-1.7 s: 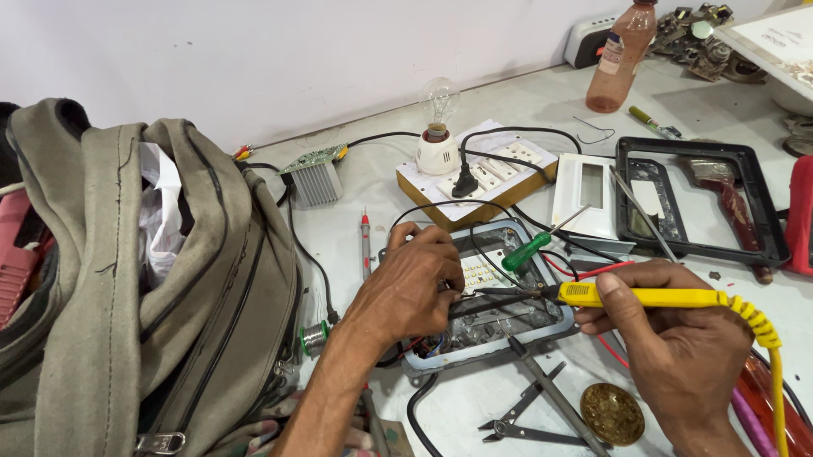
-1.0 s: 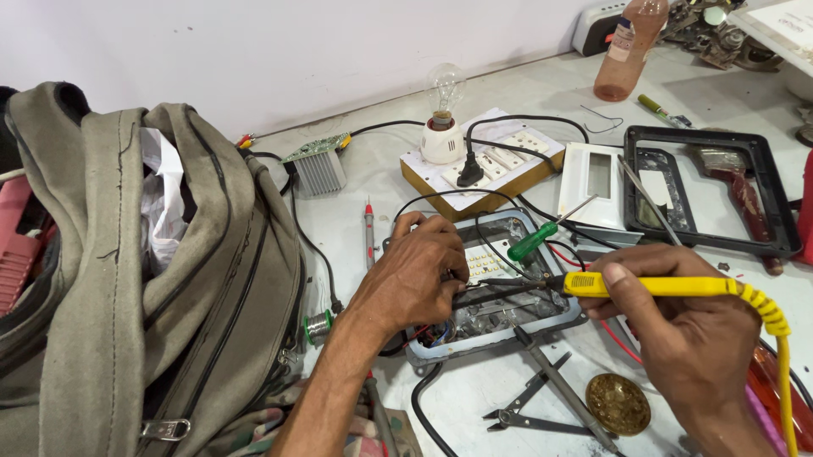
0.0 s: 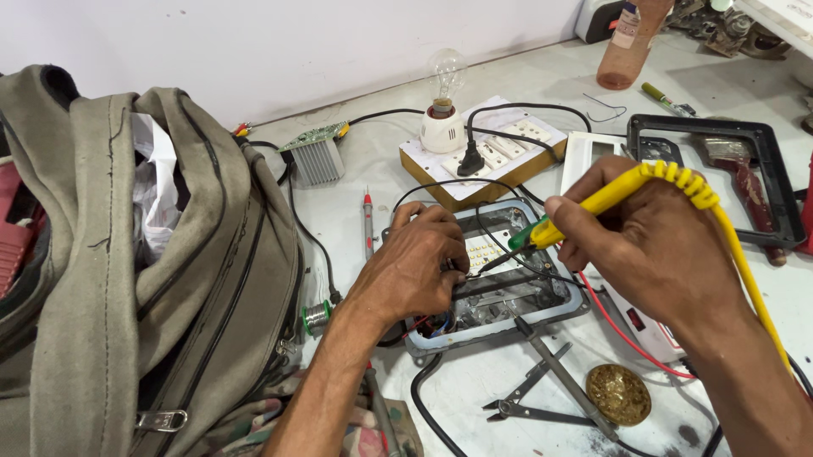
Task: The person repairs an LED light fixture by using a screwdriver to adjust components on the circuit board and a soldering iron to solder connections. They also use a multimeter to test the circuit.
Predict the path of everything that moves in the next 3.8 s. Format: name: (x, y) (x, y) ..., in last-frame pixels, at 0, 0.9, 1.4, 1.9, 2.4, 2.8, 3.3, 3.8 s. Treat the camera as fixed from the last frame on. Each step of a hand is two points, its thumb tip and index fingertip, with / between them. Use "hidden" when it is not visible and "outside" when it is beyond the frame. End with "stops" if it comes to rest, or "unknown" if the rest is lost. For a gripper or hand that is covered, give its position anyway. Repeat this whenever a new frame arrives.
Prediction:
yellow soldering iron: (574, 216) (569, 200) (574, 204) (574, 203) (577, 206) stops
left hand: (444, 282)/(459, 278) (454, 280)/(458, 277) (452, 285)/(459, 279) (463, 287)/(463, 280) (463, 288)/(466, 282) (463, 286)/(465, 279) (459, 291)/(467, 282) (463, 293)/(470, 282)
right hand: (552, 203)/(567, 223) (547, 185)/(559, 206) (553, 192)/(560, 211) (553, 191)/(562, 213) (557, 196)/(567, 216) (557, 191)/(564, 212) (562, 187)/(571, 213) (559, 192)/(573, 217)

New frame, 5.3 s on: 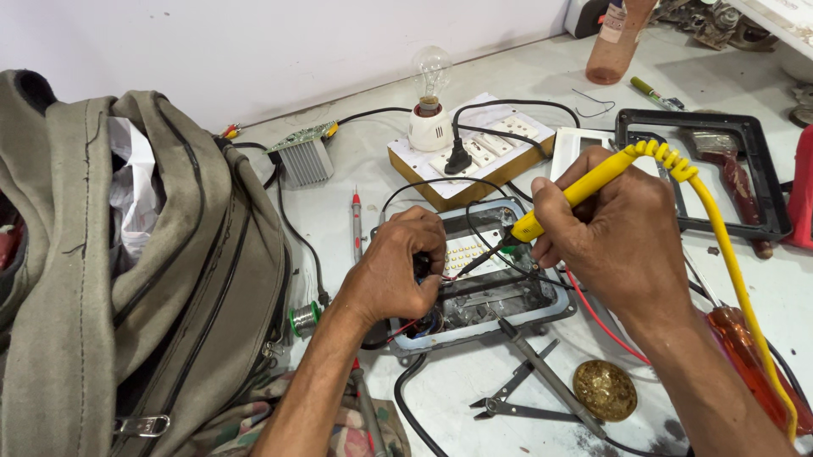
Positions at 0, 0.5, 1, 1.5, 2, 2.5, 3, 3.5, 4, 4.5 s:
yellow soldering iron: (559, 203) (555, 206) (556, 204) (556, 205) (557, 212) (554, 212) (552, 211) (547, 217) (550, 216) (541, 229)
right hand: (538, 183)/(547, 209) (532, 187)/(547, 214) (536, 183)/(548, 211) (534, 186)/(548, 219) (532, 188)/(544, 218) (532, 190)/(544, 217) (528, 191)/(543, 222) (527, 192)/(542, 221) (528, 192)/(541, 219) (514, 203)/(535, 232)

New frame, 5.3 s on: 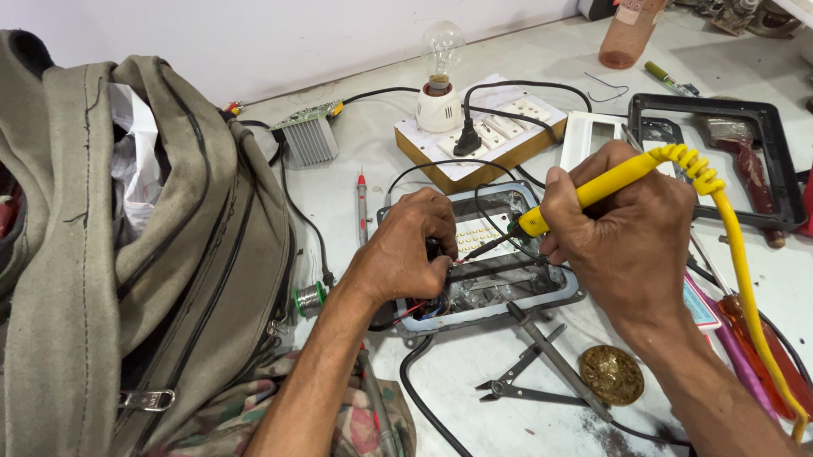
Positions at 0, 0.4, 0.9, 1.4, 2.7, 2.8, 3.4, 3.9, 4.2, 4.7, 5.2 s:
yellow soldering iron: (572, 201) (571, 199) (569, 206) (576, 203) (562, 204) (555, 207) (542, 203) (535, 198) (523, 204) (547, 203) (587, 192)
black LED driver module with wires: (433, 249) (433, 248) (434, 249) (435, 249) (436, 250) (436, 250) (436, 248) (436, 248) (437, 248) (436, 248) (428, 275)
left hand: (436, 261)/(444, 261) (437, 263)/(446, 261) (439, 260)/(444, 261) (438, 261)/(445, 262) (440, 262)/(444, 262) (440, 262)/(444, 262) (439, 263)/(444, 262) (439, 262)/(445, 261) (440, 261)/(446, 261) (439, 259)/(443, 260) (447, 217)/(448, 213)
right hand: (547, 174)/(561, 205) (549, 171)/(563, 203) (541, 181)/(564, 214) (550, 173)/(567, 207) (532, 180)/(559, 210) (528, 179)/(556, 208) (511, 180)/(545, 208) (507, 183)/(542, 203) (492, 186)/(530, 199) (516, 186)/(546, 213) (559, 158)/(585, 190)

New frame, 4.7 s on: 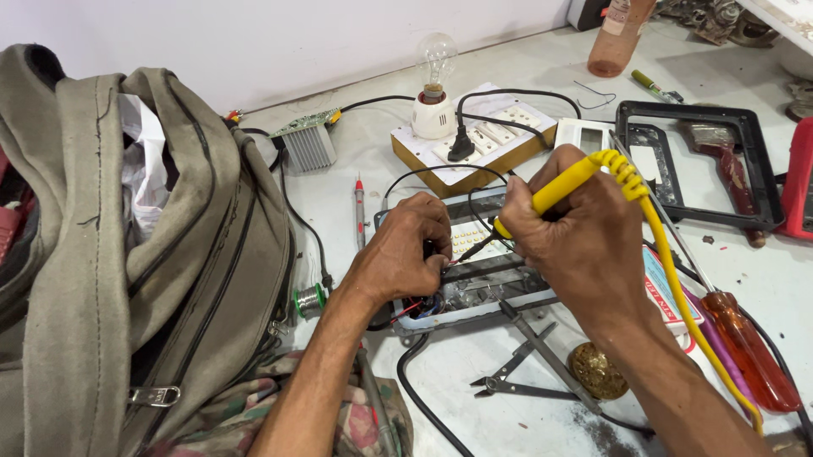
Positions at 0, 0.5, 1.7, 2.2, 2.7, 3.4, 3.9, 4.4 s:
yellow soldering iron: (533, 204) (570, 194) outside hidden hidden hidden hidden hidden
black LED driver module with wires: (429, 249) (422, 275) (432, 220) (474, 206) (445, 225) (456, 207) (450, 190) (495, 112)
left hand: (433, 260)/(436, 260) (440, 219)/(441, 216) (357, 131)/(359, 128) (379, 71)/(388, 74) (382, 53)/(398, 59) (373, 192)/(364, 155) (394, 290)/(366, 224) (397, 298)/(381, 229)
right hand: (504, 189)/(533, 213) (543, 161)/(568, 191) outside unknown

